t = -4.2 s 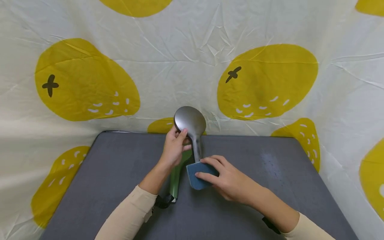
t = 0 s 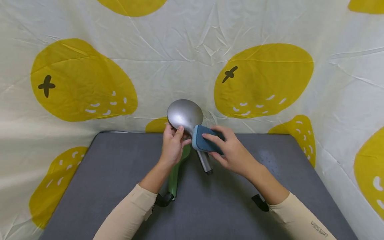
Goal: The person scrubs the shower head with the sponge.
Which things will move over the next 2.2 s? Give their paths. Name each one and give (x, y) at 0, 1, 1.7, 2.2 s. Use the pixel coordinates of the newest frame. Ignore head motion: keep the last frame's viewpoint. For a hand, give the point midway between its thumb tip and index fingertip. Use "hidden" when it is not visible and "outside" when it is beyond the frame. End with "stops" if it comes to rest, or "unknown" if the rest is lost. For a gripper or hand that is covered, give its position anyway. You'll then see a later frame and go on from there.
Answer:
blue sponge: (207, 139) (205, 167) (206, 167) (212, 162)
left hand: (184, 121) (175, 119) stops
right hand: (210, 146) (212, 172) (212, 172) (219, 168)

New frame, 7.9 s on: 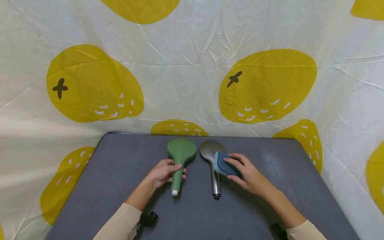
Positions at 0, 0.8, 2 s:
green shower head: (179, 161) (190, 141) (201, 146)
blue sponge: (226, 165) (209, 147) (209, 111)
left hand: (186, 165) (197, 152) (207, 153)
right hand: (229, 169) (213, 155) (209, 119)

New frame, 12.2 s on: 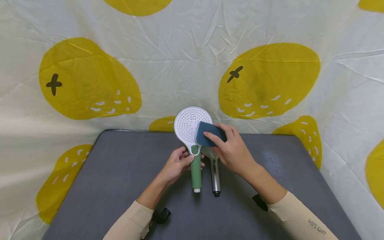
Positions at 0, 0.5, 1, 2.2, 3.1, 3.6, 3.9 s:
green shower head: (194, 143) (187, 142) (190, 143) (192, 146) (187, 142) (193, 153) (190, 152)
blue sponge: (209, 135) (202, 138) (206, 138) (217, 123) (214, 128) (215, 116) (222, 125)
left hand: (201, 152) (198, 149) (200, 152) (196, 151) (193, 148) (192, 155) (190, 155)
right hand: (212, 142) (206, 144) (210, 143) (223, 125) (220, 133) (220, 122) (229, 130)

